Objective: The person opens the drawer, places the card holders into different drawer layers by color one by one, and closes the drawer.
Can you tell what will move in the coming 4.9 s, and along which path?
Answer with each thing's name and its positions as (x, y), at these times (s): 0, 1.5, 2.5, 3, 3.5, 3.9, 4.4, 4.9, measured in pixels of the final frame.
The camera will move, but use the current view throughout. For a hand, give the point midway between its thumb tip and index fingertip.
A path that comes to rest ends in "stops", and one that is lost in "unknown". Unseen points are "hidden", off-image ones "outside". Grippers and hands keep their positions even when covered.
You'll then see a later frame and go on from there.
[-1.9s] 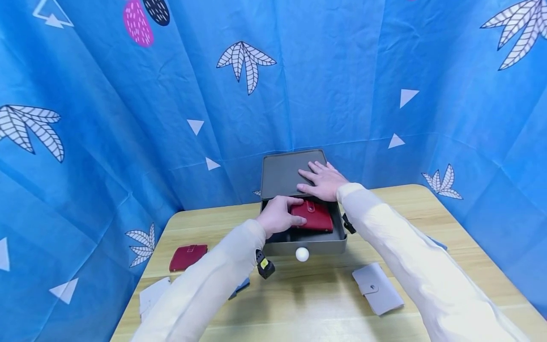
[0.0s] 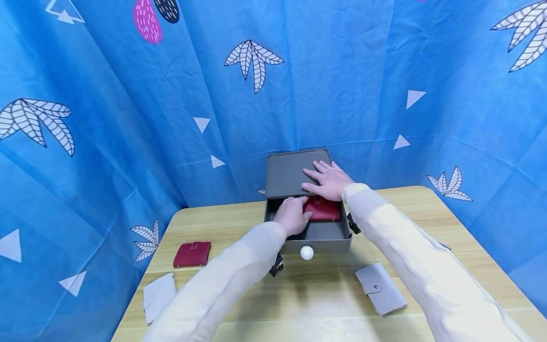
left hand: (308, 205) (308, 208) (251, 196) (217, 200) (199, 209) (193, 219) (191, 237) (193, 247)

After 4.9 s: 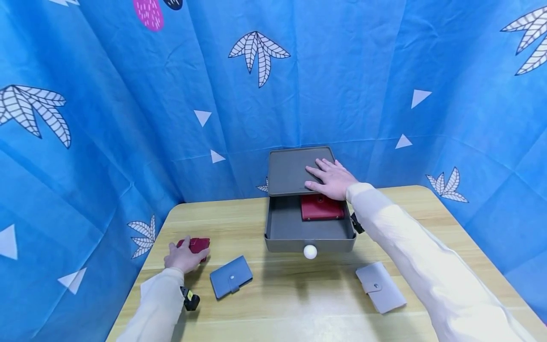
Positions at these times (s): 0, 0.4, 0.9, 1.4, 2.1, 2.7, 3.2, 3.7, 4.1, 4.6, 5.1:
red card holder with strap: (193, 248) (195, 247) (204, 245) (217, 243) (213, 244) (210, 245) (212, 244) (213, 243) (213, 243) (213, 243) (216, 239)
left hand: (192, 245) (194, 246) (204, 244) (218, 243) (210, 248) (198, 241) (206, 244) (208, 246) (205, 243) (203, 243) (206, 239)

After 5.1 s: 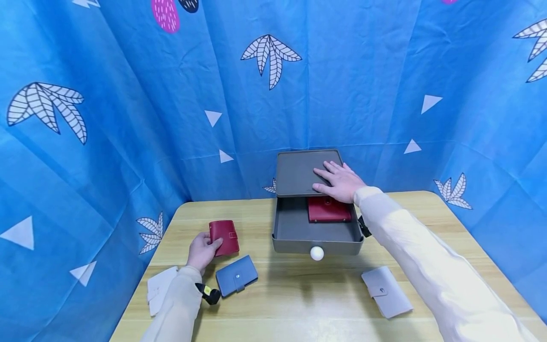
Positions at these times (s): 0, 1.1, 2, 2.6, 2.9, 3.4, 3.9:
red card holder with strap: (224, 237) (232, 223) (241, 214) (257, 211) (272, 209) (286, 209) (293, 218)
left hand: (213, 238) (224, 218) (231, 211) (248, 208) (264, 206) (281, 204) (292, 209)

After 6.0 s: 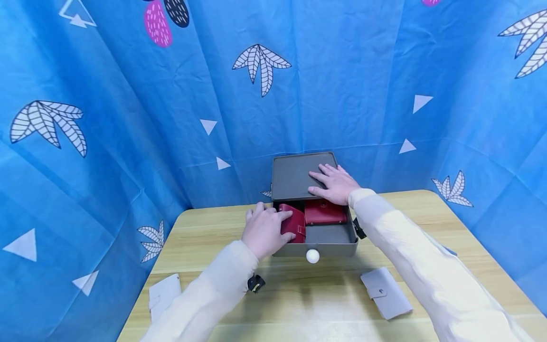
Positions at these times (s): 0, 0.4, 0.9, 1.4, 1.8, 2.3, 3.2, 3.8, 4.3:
red card holder with strap: (291, 223) (287, 225) (288, 228) (264, 224) stops
left hand: (290, 225) (289, 223) (288, 227) (284, 224) (285, 236) (295, 256) (310, 265) (312, 261) (312, 261)

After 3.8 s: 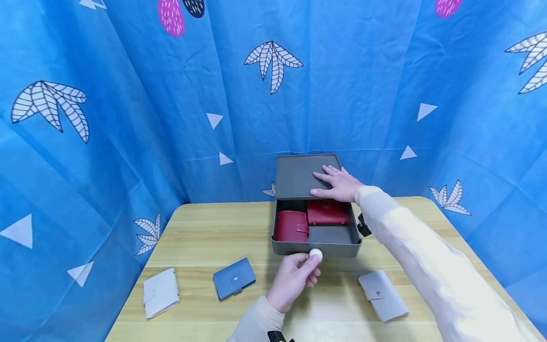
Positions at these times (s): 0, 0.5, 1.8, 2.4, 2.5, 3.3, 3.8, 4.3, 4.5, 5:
dark gray drawer with white knob: (316, 231) (316, 230) (316, 222) (316, 216) (316, 215) (313, 207) stops
left hand: (317, 262) (317, 261) (318, 247) (318, 235) (318, 233) (315, 217) (315, 215) (315, 219) (313, 226) (313, 234)

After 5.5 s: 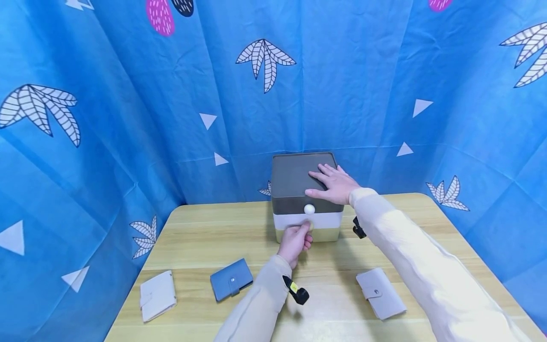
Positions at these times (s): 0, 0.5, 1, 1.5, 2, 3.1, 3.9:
white drawer with yellow knob: (308, 220) (308, 221) (308, 221) (309, 223) (310, 227) (314, 241) (314, 245)
left hand: (309, 229) (309, 228) (309, 229) (309, 231) (311, 240) (317, 274) (315, 283)

